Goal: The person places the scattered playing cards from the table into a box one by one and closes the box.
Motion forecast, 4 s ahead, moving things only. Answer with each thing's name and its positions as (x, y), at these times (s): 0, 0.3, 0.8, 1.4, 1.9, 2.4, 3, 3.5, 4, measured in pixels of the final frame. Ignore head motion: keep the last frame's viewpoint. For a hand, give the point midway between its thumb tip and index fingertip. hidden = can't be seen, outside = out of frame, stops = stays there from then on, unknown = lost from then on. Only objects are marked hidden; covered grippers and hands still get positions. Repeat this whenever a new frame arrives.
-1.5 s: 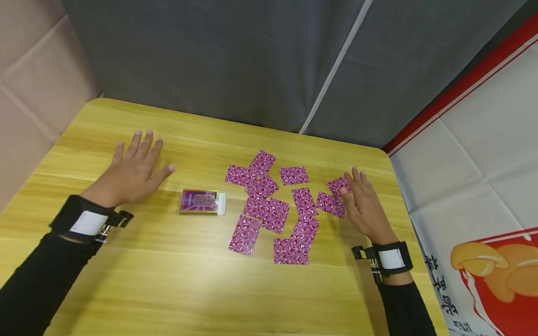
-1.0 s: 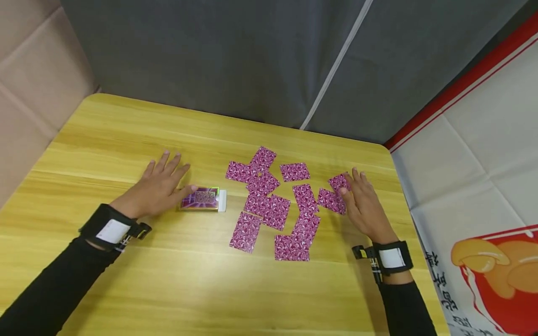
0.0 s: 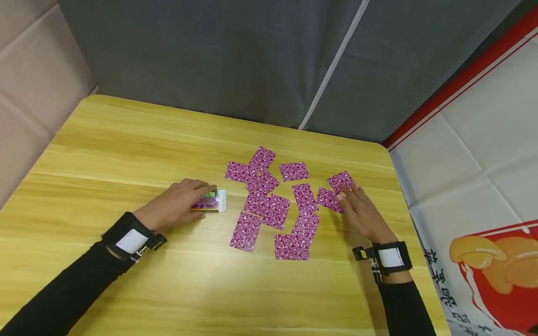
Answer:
shiny purple card box: (204, 200) (202, 202) (200, 204) (205, 200) (211, 200) (215, 201) (217, 202) (224, 207) (229, 207)
pink patterned playing card: (341, 181) (341, 181) (341, 181) (340, 179) (341, 179) (343, 181) (339, 181) (306, 180) (275, 190)
left hand: (211, 202) (209, 204) (206, 206) (211, 201) (218, 200) (223, 202) (224, 203) (230, 207) (235, 208)
right hand: (345, 193) (342, 190) (341, 181) (344, 179) (347, 177) (353, 183) (352, 174) (325, 180) (296, 197)

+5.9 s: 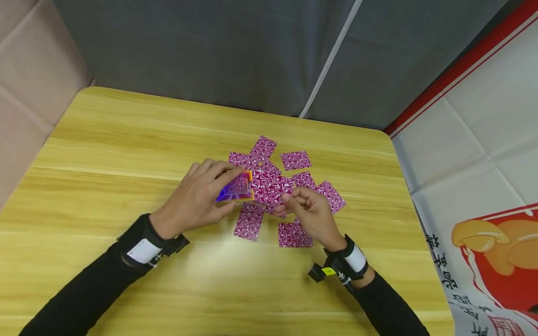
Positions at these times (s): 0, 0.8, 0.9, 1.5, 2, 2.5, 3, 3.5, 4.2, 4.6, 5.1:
shiny purple card box: (235, 187) (243, 196) (244, 196) (248, 200) (250, 202) (249, 201) (248, 201) (244, 199) (243, 195) stops
pink patterned playing card: (272, 189) (270, 197) (271, 197) (273, 199) (273, 201) (269, 201) hidden hidden hidden hidden hidden
pink patterned playing card: (331, 197) (331, 197) (331, 197) (331, 197) (331, 197) (331, 197) (331, 197) (331, 197) (331, 194) (336, 194) (318, 183)
left hand: (243, 187) (249, 196) (250, 197) (255, 200) (258, 202) (256, 202) (256, 202) (250, 201) (249, 197) stops
right hand: (288, 203) (283, 210) (282, 211) (288, 207) (289, 210) (278, 211) (272, 213) (314, 190) (339, 201) (345, 202) (327, 198)

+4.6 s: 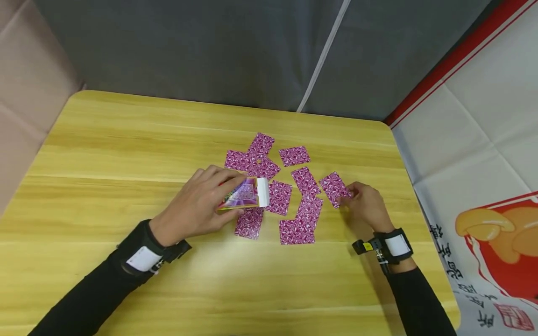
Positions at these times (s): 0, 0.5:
pink patterned playing card: (336, 189) (318, 180)
right hand: (346, 197) (327, 195)

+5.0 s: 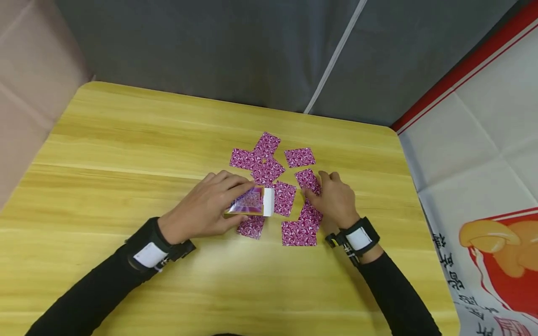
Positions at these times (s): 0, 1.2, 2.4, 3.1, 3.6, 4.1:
pink patterned playing card: (308, 183) (308, 171) (281, 208) (275, 208) stops
right hand: (312, 182) (320, 183) (299, 209) (288, 207) (297, 211) (293, 211)

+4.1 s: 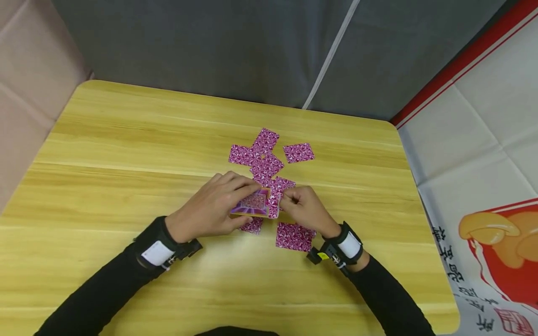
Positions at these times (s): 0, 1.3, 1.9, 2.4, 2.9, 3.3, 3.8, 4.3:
pink patterned playing card: hidden hidden (310, 216) (312, 197) (286, 198) (278, 206) (276, 203) (273, 204)
right hand: (292, 206) (274, 209) (317, 214) (329, 200) (305, 213) (290, 217) (297, 211) (292, 212)

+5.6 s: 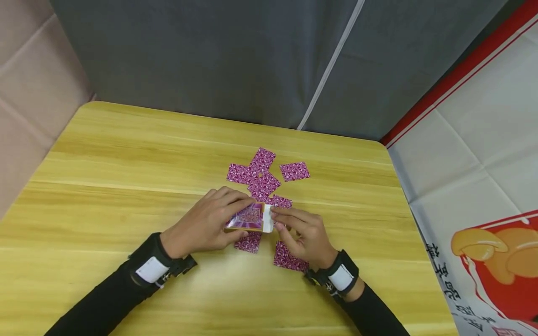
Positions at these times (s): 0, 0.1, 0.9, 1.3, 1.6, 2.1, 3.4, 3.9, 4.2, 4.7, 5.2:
pink patterned playing card: (289, 258) (289, 258) (288, 258) (291, 221) (283, 221) (279, 224) (274, 218) (273, 219) stops
right hand: (276, 224) (280, 221) (299, 257) (304, 235) (296, 227) (284, 216) (286, 216) (279, 227) (272, 230) stops

